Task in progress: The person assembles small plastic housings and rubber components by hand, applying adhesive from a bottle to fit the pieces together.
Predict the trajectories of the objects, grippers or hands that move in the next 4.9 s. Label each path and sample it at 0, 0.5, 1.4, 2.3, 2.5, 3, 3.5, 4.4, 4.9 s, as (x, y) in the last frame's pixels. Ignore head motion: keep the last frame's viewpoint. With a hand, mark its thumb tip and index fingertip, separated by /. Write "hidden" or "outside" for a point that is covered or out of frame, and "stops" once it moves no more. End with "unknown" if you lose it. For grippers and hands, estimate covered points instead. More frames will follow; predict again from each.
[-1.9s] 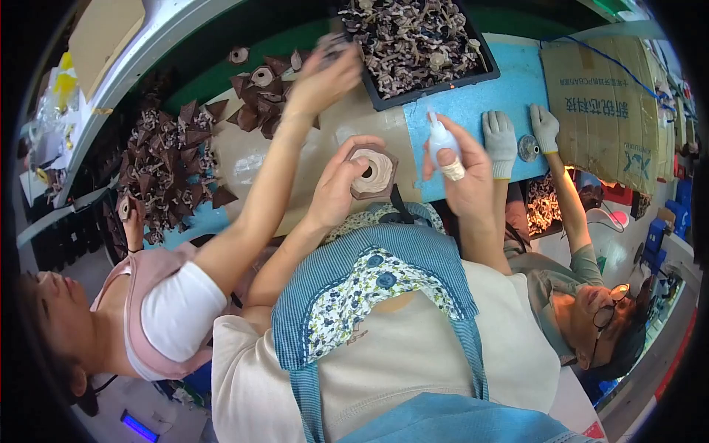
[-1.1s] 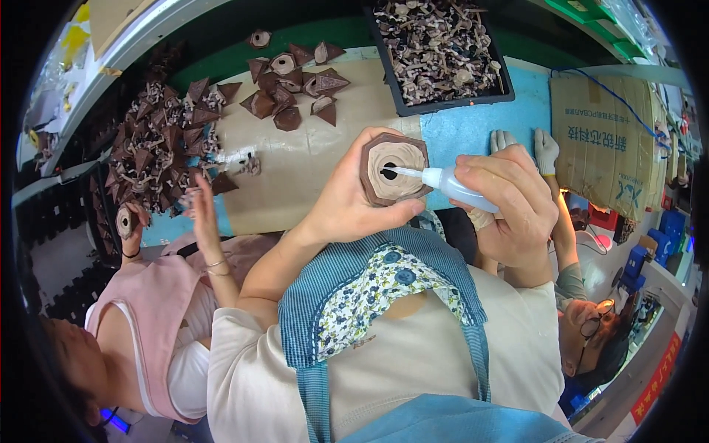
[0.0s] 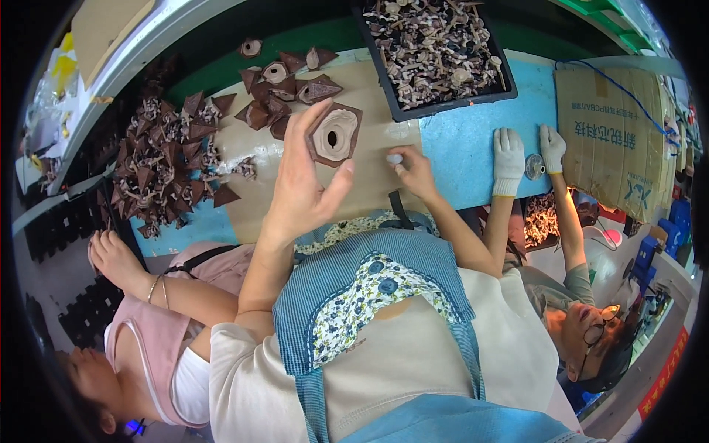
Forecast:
small white glue bottle: (395, 161) (391, 157) (391, 157) (391, 157) (391, 157) (391, 157) (391, 157) (391, 157) (405, 146)
brown faceted cone housing: (333, 134) (332, 98) (352, 139) (357, 129) (353, 125) (365, 171) (380, 188) (293, 171) (280, 169)
brown faceted cone housing: (323, 87) (323, 87) (323, 87) (323, 87) (323, 87) (323, 87) (323, 87) (323, 87) (342, 95)
small brown and beige figurine: hidden (462, 72) (431, 148) (431, 139) (435, 135) (418, 175) (423, 197) hidden hidden
left hand: (351, 167)/(327, 106) (372, 113)/(314, 87) (411, 180)/(373, 102) (414, 158)/(386, 112) (408, 160)/(372, 103) (420, 207)/(414, 125) (425, 220)/(429, 146) (335, 161)/(324, 121) (352, 108)/(338, 81)
right hand: (393, 167)/(389, 153) (472, 87)/(463, 64) (412, 170)/(416, 138) (418, 158)/(421, 132) (419, 157)/(425, 126) (430, 178)/(428, 152) (425, 208)/(435, 184) (420, 173)/(408, 152) (394, 157)/(394, 138)

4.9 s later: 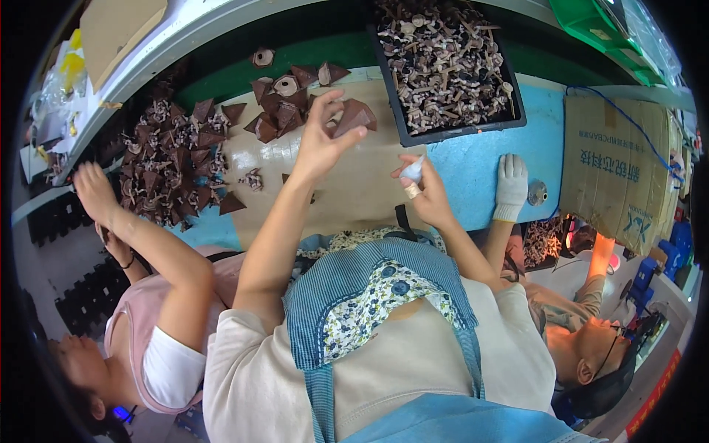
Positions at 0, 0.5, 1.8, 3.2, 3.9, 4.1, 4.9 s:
small white glue bottle: (412, 172) (435, 185) (436, 234) (410, 183) stops
brown faceted cone housing: (353, 117) (358, 189) (376, 213) (350, 134) (359, 143) (369, 175) (378, 177)
small brown and beige figurine: hidden hidden hidden hidden (438, 160) (430, 189) (468, 184)
left hand: (363, 131)/(350, 103) (379, 217)/(362, 144) (407, 254)/(401, 181) (385, 147)/(330, 116) (389, 186)/(361, 112) (418, 214)/(383, 133) (413, 226)/(388, 146)
right hand: (400, 181)/(401, 161) (428, 207)/(439, 152) (437, 237)/(443, 222) (473, 143)/(472, 122) (458, 151)/(440, 138) (445, 177)/(427, 160) (452, 202)/(465, 167)

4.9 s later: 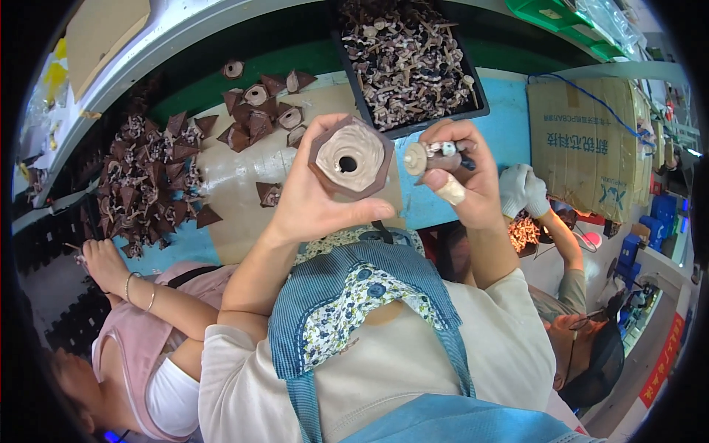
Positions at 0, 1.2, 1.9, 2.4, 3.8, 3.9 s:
small white glue bottle: (383, 179) (383, 179) (383, 179) (406, 150) (404, 168) (399, 169)
brown faceted cone housing: (350, 158) (373, 186) (338, 207) stops
brown faceted cone housing: (296, 136) (296, 136) (303, 140) (323, 164) (336, 165) (334, 163)
small brown and beige figurine: (435, 156) (392, 178) (323, 199) stops
left hand: (388, 204)/(357, 131) (397, 227)/(393, 157) (307, 146)/(293, 132) (309, 138)/(328, 136) (351, 200)/(327, 136) (348, 196)/(324, 131)
right hand: (423, 178)/(432, 145) (398, 202)/(382, 156) (406, 193)/(396, 171) (401, 160)/(392, 147) (406, 177)/(404, 154) (399, 178)/(395, 160)

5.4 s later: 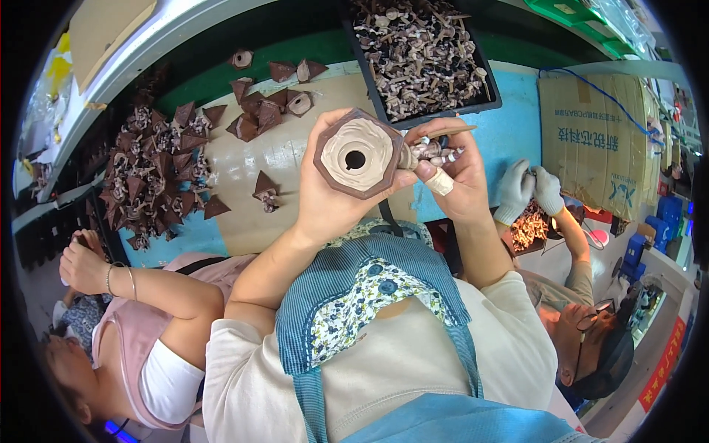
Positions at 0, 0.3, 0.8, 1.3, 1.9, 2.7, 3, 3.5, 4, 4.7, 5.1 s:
small white glue bottle: hidden hidden hidden hidden (388, 173) (423, 155) (444, 177) (427, 198) (427, 163) (390, 182) (390, 182)
brown faceted cone housing: (358, 154) (390, 170) (394, 176) (389, 174) (289, 175) (282, 139) (282, 139) (282, 139) hidden hidden hidden
brown faceted cone housing: (299, 103) (299, 103) (299, 103) (299, 103) (299, 103) (345, 148) (360, 177) (359, 188) (357, 173) (367, 132) (344, 138)
small brown and beige figurine: (430, 152) (446, 183) (401, 202) (412, 198) (310, 178) (273, 154) (273, 154) (273, 154) hidden hidden hidden
left hand: (410, 185)/(359, 116) (419, 202)/(393, 134) (416, 199)/(397, 143) (414, 199)/(399, 142) (307, 195)/(306, 166) (349, 142)/(341, 128) (391, 214)/(374, 145) (398, 224)/(380, 149) (388, 212)/(360, 144) (390, 146)/(344, 112) (389, 147)/(320, 124)
right hand: (420, 163)/(426, 129) (439, 176)/(450, 159) (409, 229)/(406, 213) (399, 195)/(407, 193) (411, 173)/(386, 148) (411, 171)/(409, 150) (437, 190)/(443, 157) (443, 207)/(434, 182) (420, 174)/(419, 157) (404, 67)/(433, 56) (404, 117)/(408, 97)

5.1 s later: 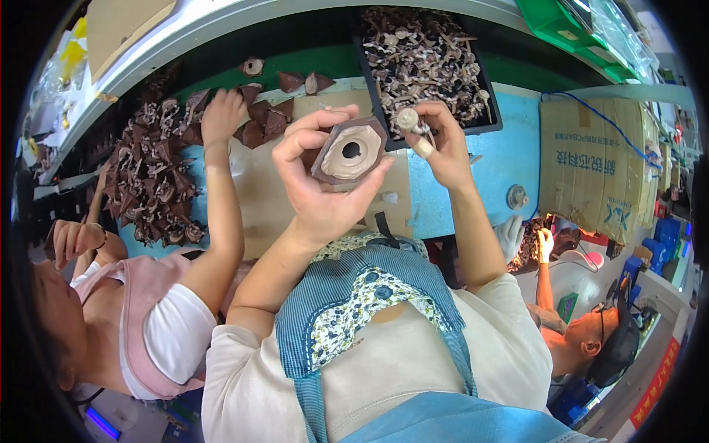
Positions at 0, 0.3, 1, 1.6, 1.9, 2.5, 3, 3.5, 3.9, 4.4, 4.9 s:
small white glue bottle: (390, 198) (390, 198) (390, 198) (390, 198) (390, 198) (390, 198) (390, 198) (393, 198) (434, 174) (416, 210) (413, 212)
brown faceted cone housing: (350, 152) (370, 166) (384, 166) (413, 217) (413, 227) (394, 206) (241, 163) (209, 147) stops
brown faceted cone housing: hidden hidden (321, 132) (321, 132) (321, 132) (321, 132) (321, 132) (331, 126) (350, 175) (348, 203) (354, 202)
small brown and beige figurine: (413, 123) (432, 167) (455, 175) (446, 226) (434, 245) (414, 195) (258, 152) (224, 143) stops
left hand: (391, 163)/(328, 136) (412, 171)/(341, 155) (400, 204)/(378, 129) (428, 253)/(429, 183) (422, 258)/(429, 196) (412, 251)/(417, 188) (261, 169)/(236, 146) (330, 131)/(321, 117) (374, 203)/(364, 152) (392, 232)/(381, 166) (394, 230)/(384, 170)
right hand: (408, 135)/(413, 115) (432, 185)/(429, 150) (473, 186)/(459, 149) (439, 228)/(448, 209) (438, 243)/(436, 227) (430, 218)/(407, 191) (419, 200)/(400, 173) (395, 206)/(390, 191) (429, 187)/(428, 157) (437, 220)/(428, 194) (436, 222)/(429, 198)

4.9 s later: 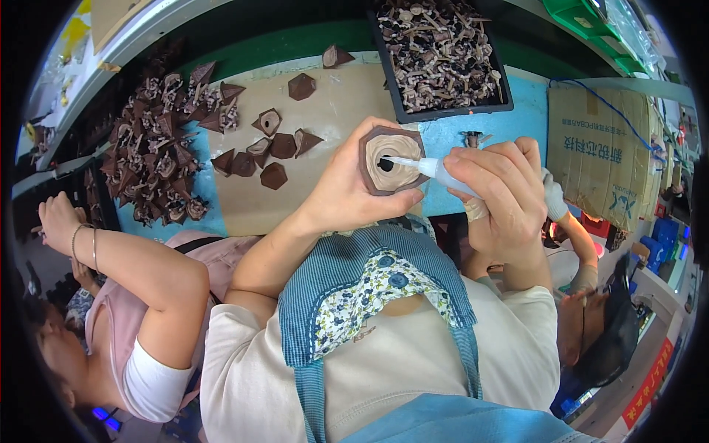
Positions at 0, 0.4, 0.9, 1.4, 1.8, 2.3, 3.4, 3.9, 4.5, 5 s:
small white glue bottle: (448, 175) (439, 152) (401, 165) stops
brown faceted cone housing: (391, 161) (378, 131) (392, 79) (369, 61) (403, 100) (418, 148) (417, 170) (422, 171) (407, 172) (356, 181)
small brown and beige figurine: hidden hidden hidden (426, 62) (439, 132) (439, 167) (444, 179) (445, 184) (416, 177) (370, 181)
left hand: (418, 199)/(407, 138) (388, 175)/(370, 110) (393, 123)/(351, 77) (409, 107)/(343, 68) (425, 156)/(389, 83) (429, 176)/(414, 132) (441, 206)/(429, 134) (441, 209)/(438, 144) (392, 207)/(424, 167) (366, 201)/(359, 179)
right hand: (462, 190)/(459, 164) (431, 163)/(431, 145) (432, 133)/(428, 120) (416, 67)/(432, 60) (428, 139)/(444, 104) (446, 164)/(434, 155) (444, 188)/(452, 164) (440, 191)/(445, 173) (450, 156)/(416, 148) (425, 184)/(425, 156)

